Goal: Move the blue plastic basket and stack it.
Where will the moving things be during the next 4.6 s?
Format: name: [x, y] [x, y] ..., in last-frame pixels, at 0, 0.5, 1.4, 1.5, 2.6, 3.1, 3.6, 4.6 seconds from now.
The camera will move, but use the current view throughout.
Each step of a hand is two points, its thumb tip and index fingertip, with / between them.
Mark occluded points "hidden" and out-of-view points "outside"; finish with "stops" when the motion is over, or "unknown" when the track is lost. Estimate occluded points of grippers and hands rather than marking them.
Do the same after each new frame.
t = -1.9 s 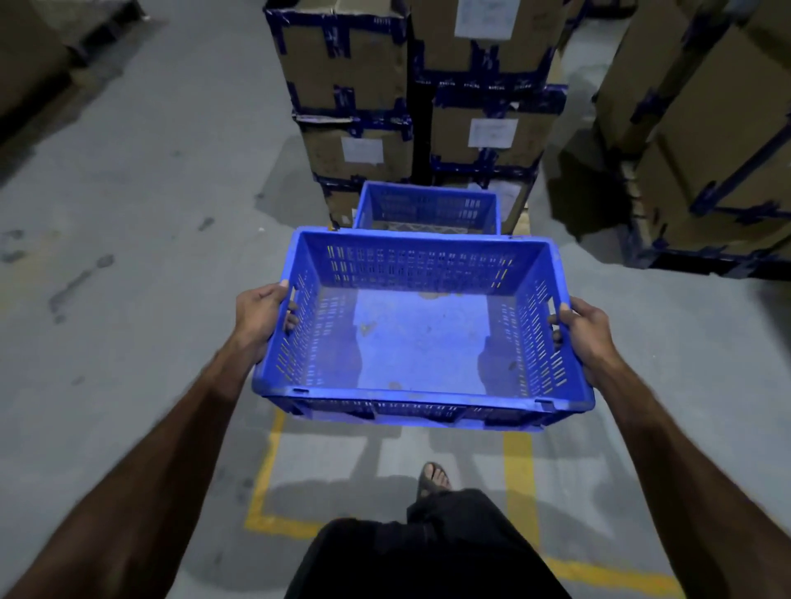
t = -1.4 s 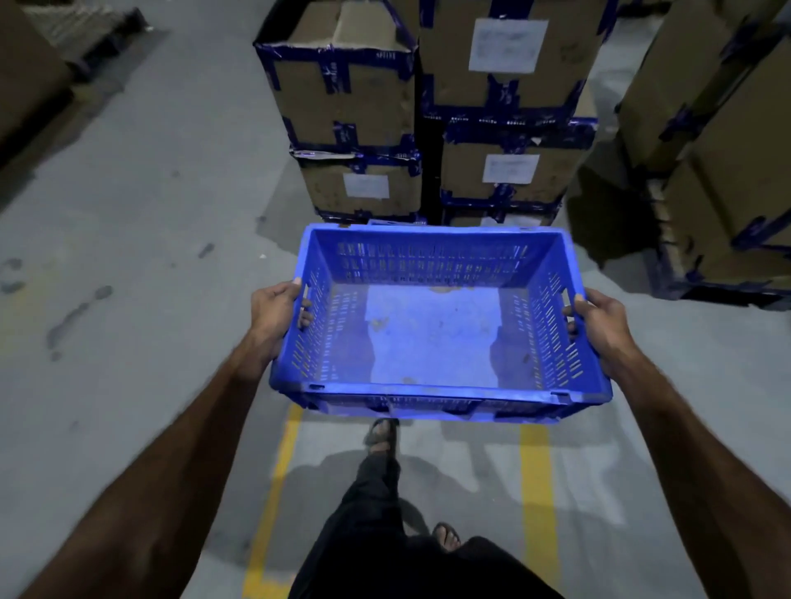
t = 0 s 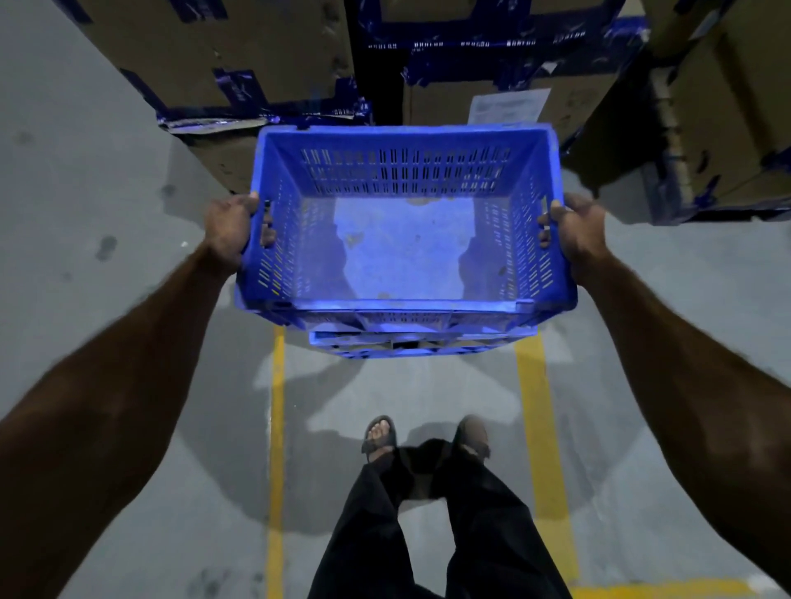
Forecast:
blue plastic basket: [405, 230] [410, 232] [415, 241] [416, 240] [424, 254] [428, 255] stops
left hand: [253, 200]/[263, 213] [271, 207]/[279, 221] [282, 257]/[279, 270] [284, 273]/[282, 275] [280, 305]/[285, 305] [286, 312]/[291, 316] [288, 315]/[294, 318] [286, 311]/[290, 312]
right hand: [555, 211]/[548, 210] [550, 224]/[541, 219] [552, 273]/[550, 274] [554, 288]/[554, 287] [561, 294]/[567, 301] [566, 290]/[569, 300] [570, 289]/[573, 297] [569, 300]/[575, 304]

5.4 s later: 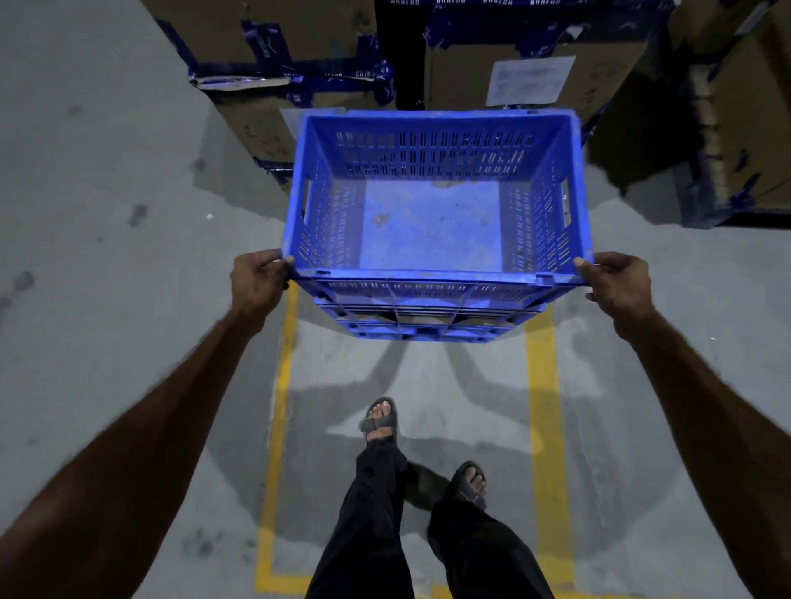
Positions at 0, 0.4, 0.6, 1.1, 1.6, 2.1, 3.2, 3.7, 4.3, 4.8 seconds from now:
blue plastic basket: [436, 210] [433, 208] [433, 207] [431, 207] [431, 208] [432, 209] [433, 211] [435, 212] [435, 224] [436, 231]
left hand: [289, 259]/[298, 262] [288, 255]/[293, 255] [288, 254]/[291, 254] [291, 256]/[292, 255] [292, 254]/[292, 257] [293, 254]/[293, 256] [293, 255]/[293, 251] [311, 216]/[302, 227] [323, 213]/[308, 231] [312, 220]/[308, 227]
right hand: [574, 257]/[582, 266] [570, 257]/[579, 265] [571, 255]/[577, 263] [570, 251]/[580, 256] [572, 259]/[586, 263] [572, 254]/[584, 261] [573, 251]/[581, 254] [556, 220]/[568, 232] [555, 210]/[563, 227] [555, 206]/[562, 230]

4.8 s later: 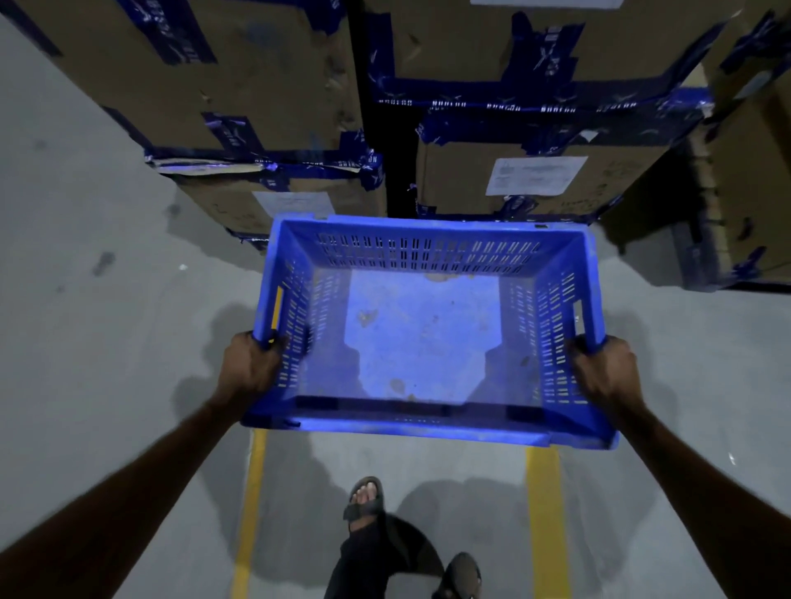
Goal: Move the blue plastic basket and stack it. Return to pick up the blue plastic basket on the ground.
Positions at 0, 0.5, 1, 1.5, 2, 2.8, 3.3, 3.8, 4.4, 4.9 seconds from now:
blue plastic basket: [429, 330] [431, 324] [433, 323] [433, 317] [427, 312] [427, 312] [427, 312] [427, 312] hidden hidden
left hand: [282, 339]/[278, 343] [281, 338]/[274, 345] [281, 341]/[273, 356] [286, 344]/[260, 332] [248, 510]/[204, 449] outside outside unknown
right hand: [571, 340]/[579, 363] [567, 340]/[577, 355] [566, 340]/[578, 357] [568, 351]/[583, 359] [658, 507]/[683, 471] outside outside unknown

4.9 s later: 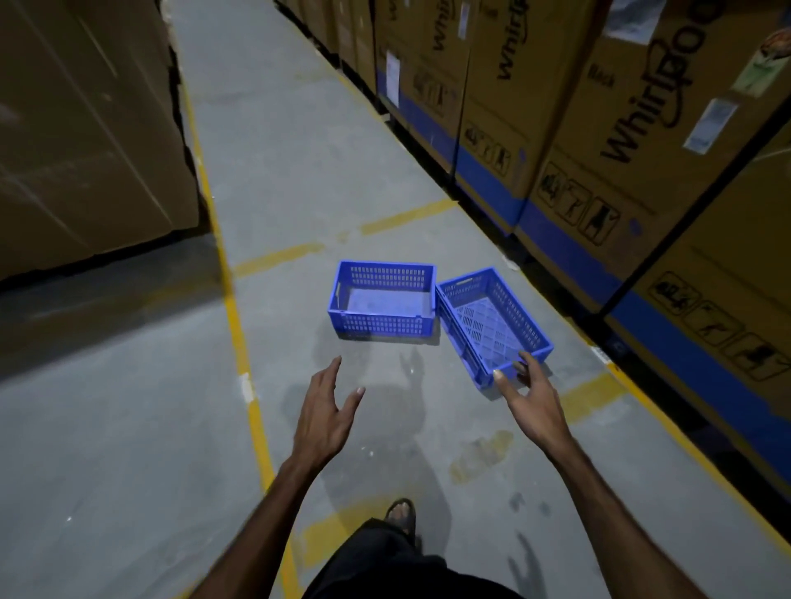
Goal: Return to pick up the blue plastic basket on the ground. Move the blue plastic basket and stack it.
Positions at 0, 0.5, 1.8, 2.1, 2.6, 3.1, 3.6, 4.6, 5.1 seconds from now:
blue plastic basket: [384, 299] [384, 299] [384, 299] [384, 299] [387, 299] [383, 294] [373, 214] [230, 228] [51, 417]
left hand: [359, 387]/[336, 358] [359, 308]/[338, 292] [356, 247]/[344, 240] [348, 272]/[337, 268] [342, 288]/[336, 287] [333, 280]/[331, 283] [304, 208]/[303, 213] [95, 264]/[102, 278] outside
right hand: [494, 372]/[518, 351] [473, 286]/[493, 277] [426, 239]/[433, 238] [418, 271]/[426, 271] [428, 296]/[431, 302] [428, 284]/[435, 289] [435, 193]/[442, 202] [298, 156]/[312, 168] [103, 277]/[130, 282]

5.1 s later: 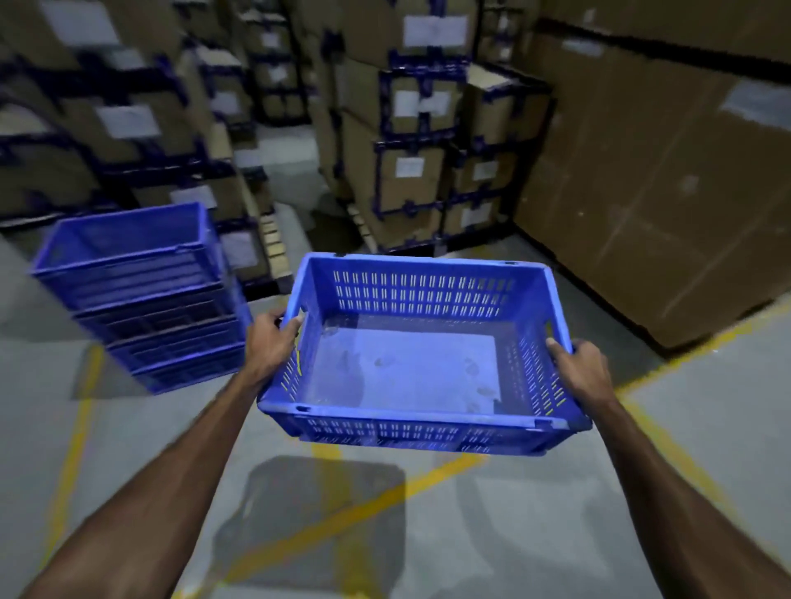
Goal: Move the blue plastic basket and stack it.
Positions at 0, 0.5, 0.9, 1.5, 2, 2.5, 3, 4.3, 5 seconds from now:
blue plastic basket: [423, 354] [304, 321] [255, 297] [162, 269] [106, 229] [98, 198] [97, 186] [93, 178] [86, 174]
left hand: [301, 316]/[298, 322] [163, 331]/[168, 341] [109, 324]/[112, 344] [13, 294]/[18, 309] outside outside outside [32, 197]/[26, 196] [17, 204]/[16, 211]
right hand: [549, 344]/[554, 363] [403, 278]/[412, 291] [340, 243]/[349, 253] [244, 218]/[261, 230] [194, 189]/[210, 200] [175, 166]/[189, 177] [176, 166]/[188, 175] [168, 183]/[185, 174] [128, 182]/[160, 195]

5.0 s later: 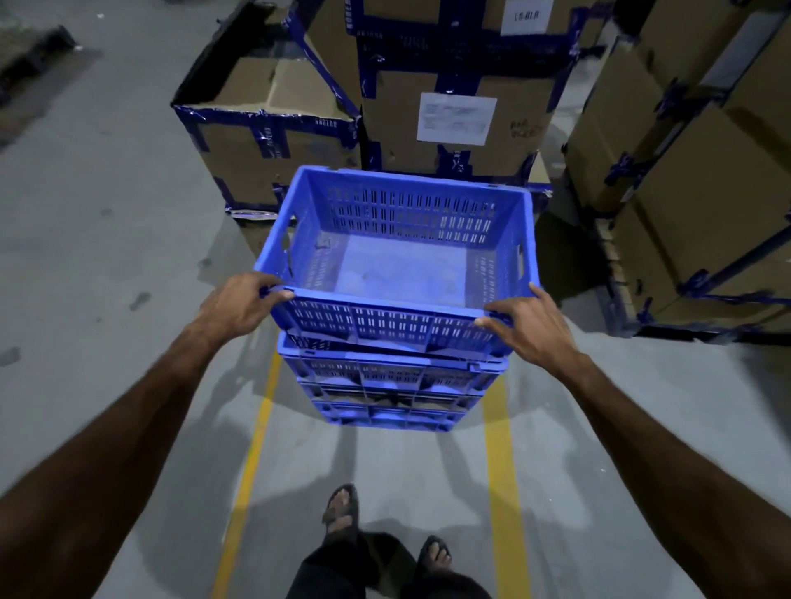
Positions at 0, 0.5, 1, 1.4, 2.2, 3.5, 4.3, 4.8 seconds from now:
left hand: [290, 291]/[283, 292] [289, 293]/[278, 304] [285, 298]/[275, 305] [284, 301]/[275, 307] [282, 307]/[276, 311] [284, 307]/[276, 311] [290, 231]/[287, 230] [298, 240]/[287, 255]
right hand: [476, 316]/[488, 311] [480, 317]/[490, 314] [480, 318]/[492, 316] [479, 321]/[491, 321] [484, 323]/[496, 324] [484, 323]/[494, 322] [510, 246]/[519, 256] [513, 223]/[514, 272]

